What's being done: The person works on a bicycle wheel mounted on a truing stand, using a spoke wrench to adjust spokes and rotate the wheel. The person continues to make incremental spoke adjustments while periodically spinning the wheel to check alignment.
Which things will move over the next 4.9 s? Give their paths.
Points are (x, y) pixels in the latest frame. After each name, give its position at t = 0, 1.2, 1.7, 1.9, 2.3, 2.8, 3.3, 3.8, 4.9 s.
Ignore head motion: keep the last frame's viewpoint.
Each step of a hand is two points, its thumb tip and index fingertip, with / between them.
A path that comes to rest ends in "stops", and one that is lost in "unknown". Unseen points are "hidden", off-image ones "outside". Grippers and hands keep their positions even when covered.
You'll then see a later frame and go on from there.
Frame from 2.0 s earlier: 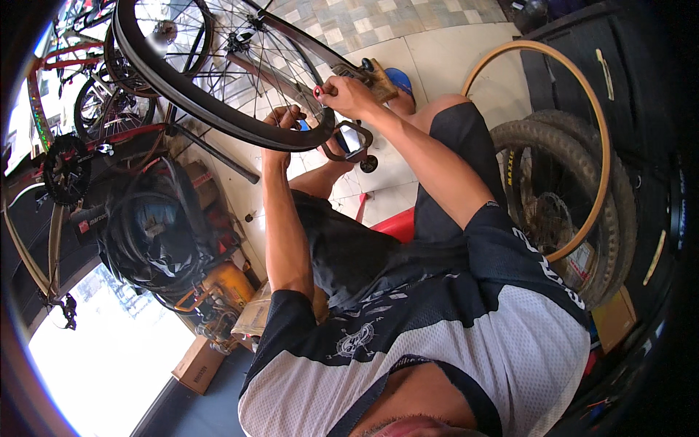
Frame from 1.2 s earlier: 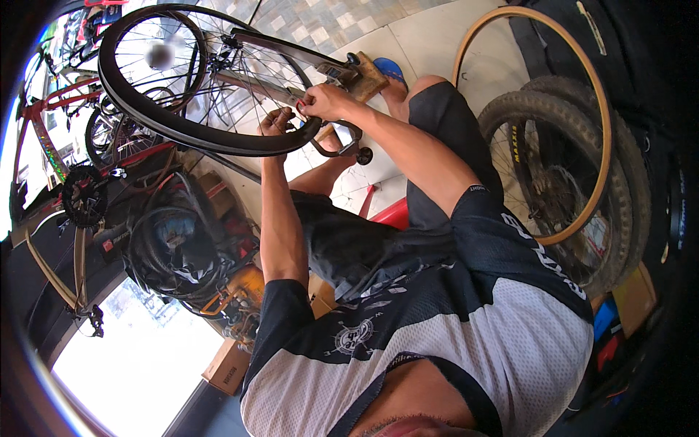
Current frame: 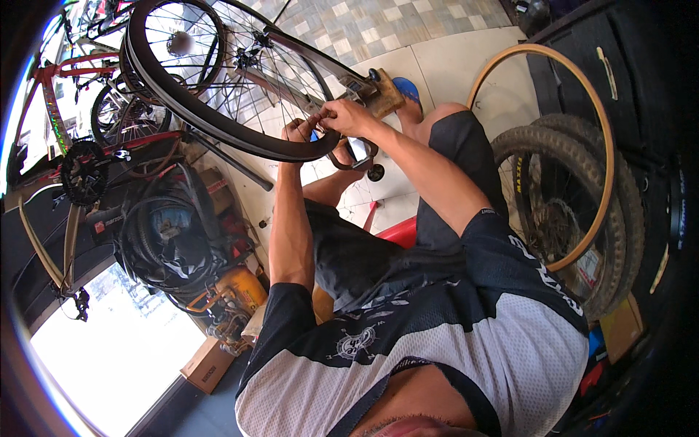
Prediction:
left hand: (316, 122)/(316, 120) (302, 115)/(306, 120) (307, 114)/(309, 118) (307, 114)/(308, 118) (315, 109)/(314, 112) (313, 112)/(311, 115) (320, 116)/(314, 129) (321, 114)/(315, 129) (300, 106)/(307, 114)

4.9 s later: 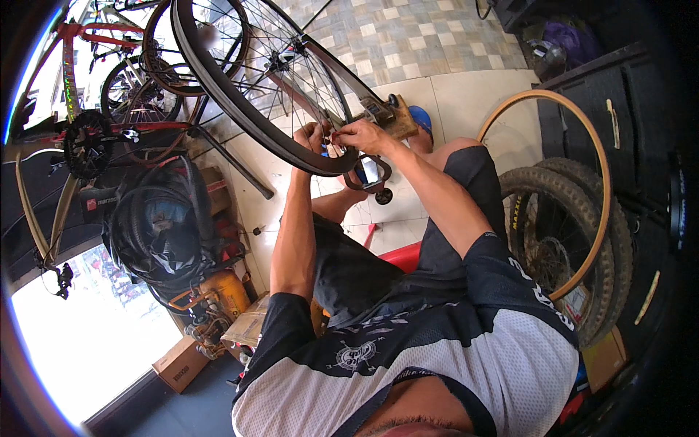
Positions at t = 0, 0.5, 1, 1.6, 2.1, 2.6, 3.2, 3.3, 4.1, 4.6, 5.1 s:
small red spoke wrench: (333, 137) (334, 137) (350, 117) hidden hidden (361, 108) (358, 113) (358, 113) (368, 105) hidden hidden
left hand: (322, 119)/(326, 128) (315, 112)/(326, 120) (321, 113)/(331, 119) (326, 115)/(336, 120) (324, 117)/(333, 119) (330, 115)/(339, 120) (327, 120)/(337, 124) (324, 119)/(334, 123) (292, 114)/(298, 122) (268, 106)/(276, 101) (324, 130)/(323, 133)
right hand: (336, 142)/(336, 141) (334, 138)/(331, 143) (346, 119)/(349, 115) (348, 328)/(283, 327) (346, 334)/(287, 344) (356, 121)/(355, 103) (368, 119)/(365, 116) (367, 118)/(364, 115) (375, 113)/(371, 111) stops

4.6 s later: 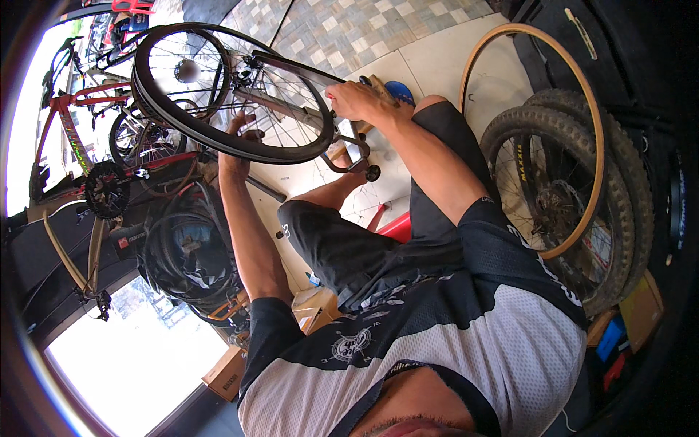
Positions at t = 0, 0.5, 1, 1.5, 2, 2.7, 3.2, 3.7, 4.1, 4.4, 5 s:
small red spoke wrench: hidden hidden hidden (333, 102) (332, 101) hidden hidden (306, 187) (316, 101) (338, 107) (332, 106)
left hand: (239, 120)/(248, 113) (297, 126)/(299, 129) (307, 127)/(308, 128) (299, 122)/(300, 126) (291, 120)/(302, 119) (292, 122)/(303, 120) (294, 121)/(305, 119) (295, 118)/(306, 118) (285, 119)/(302, 118) (289, 113)/(306, 113) (293, 119)/(306, 117)
right hand: (337, 101)/(334, 98) (337, 100)/(336, 100) (339, 102)/(338, 101) (336, 103)/(335, 102) (335, 104)/(333, 102) (324, 169)/(318, 175) (261, 289)/(219, 294) (310, 190)/(303, 190) (309, 112)/(313, 94) (341, 118)/(342, 110) (334, 118)/(336, 106)

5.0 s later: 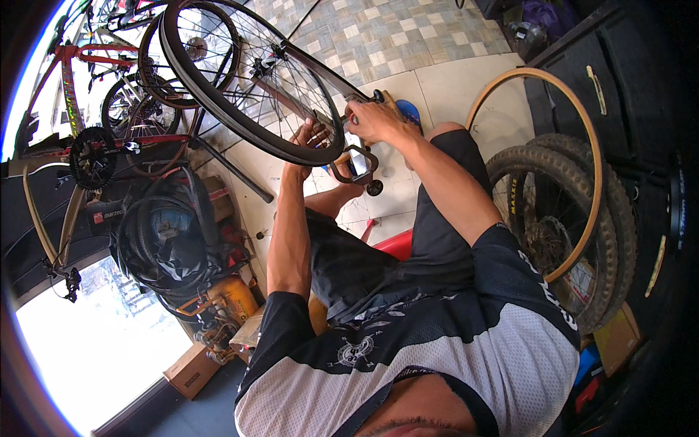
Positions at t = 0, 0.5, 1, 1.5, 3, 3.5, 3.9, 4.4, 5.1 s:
small red spoke wrench: (348, 114) (345, 114) (353, 94) (346, 107) hidden hidden hidden hidden (349, 114)
left hand: (307, 119)/(317, 119) (310, 129)/(312, 125) (315, 133)/(313, 126) (323, 129)/(322, 126) stops
right hand: (348, 126)/(352, 114) (344, 119)/(347, 104) (345, 99)/(350, 98) (346, 108)/(345, 102) (324, 155)/(329, 153) (437, 35)/(430, 39) (383, 52)/(381, 57) (332, 99)/(351, 113) (349, 119)/(343, 106)

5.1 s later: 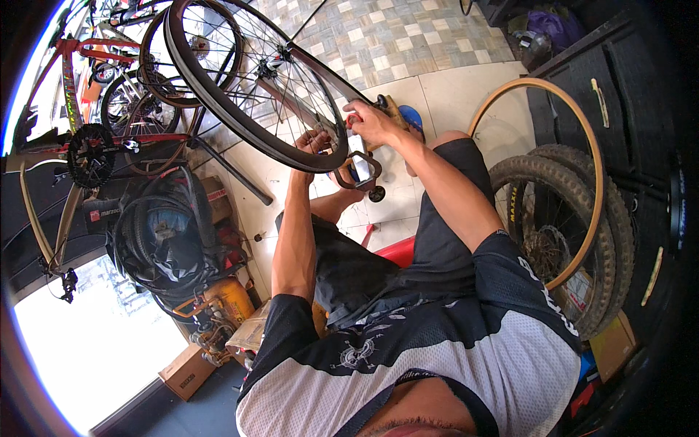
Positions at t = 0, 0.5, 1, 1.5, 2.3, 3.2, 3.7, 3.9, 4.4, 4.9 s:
small red spoke wrench: (352, 120) (341, 131) (335, 132) (336, 127) (330, 137) stops
right hand: (352, 125)/(346, 112) (344, 137)/(344, 133) (337, 138)/(342, 135) (337, 134)/(344, 131) (332, 142)/(339, 139) stops

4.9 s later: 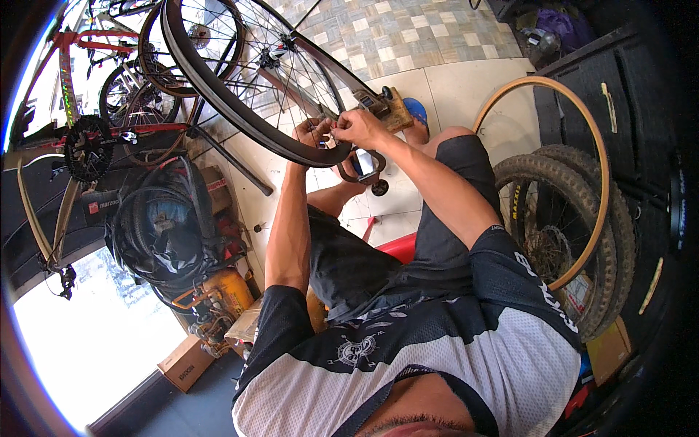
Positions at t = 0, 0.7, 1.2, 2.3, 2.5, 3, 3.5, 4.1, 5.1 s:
small red spoke wrench: (333, 127) (331, 123) (330, 125) (333, 119) (343, 111) (340, 123) (334, 127) (336, 125) (339, 119)
left hand: (328, 118)/(327, 123) (325, 120)/(327, 113) (324, 120)/(325, 118) (319, 114)/(327, 116) (321, 112)/(329, 116) (317, 112)/(327, 114) (307, 114)/(325, 115) (331, 124)/(336, 131) (317, 124)/(316, 130)
right hand: (333, 133)/(343, 130) (323, 139)/(342, 130) (325, 139)/(340, 129) (332, 122)/(334, 128) (341, 110)/(347, 118) (335, 131)/(350, 127) (332, 134)/(339, 128) (335, 134)/(341, 127) (339, 126)/(348, 124)

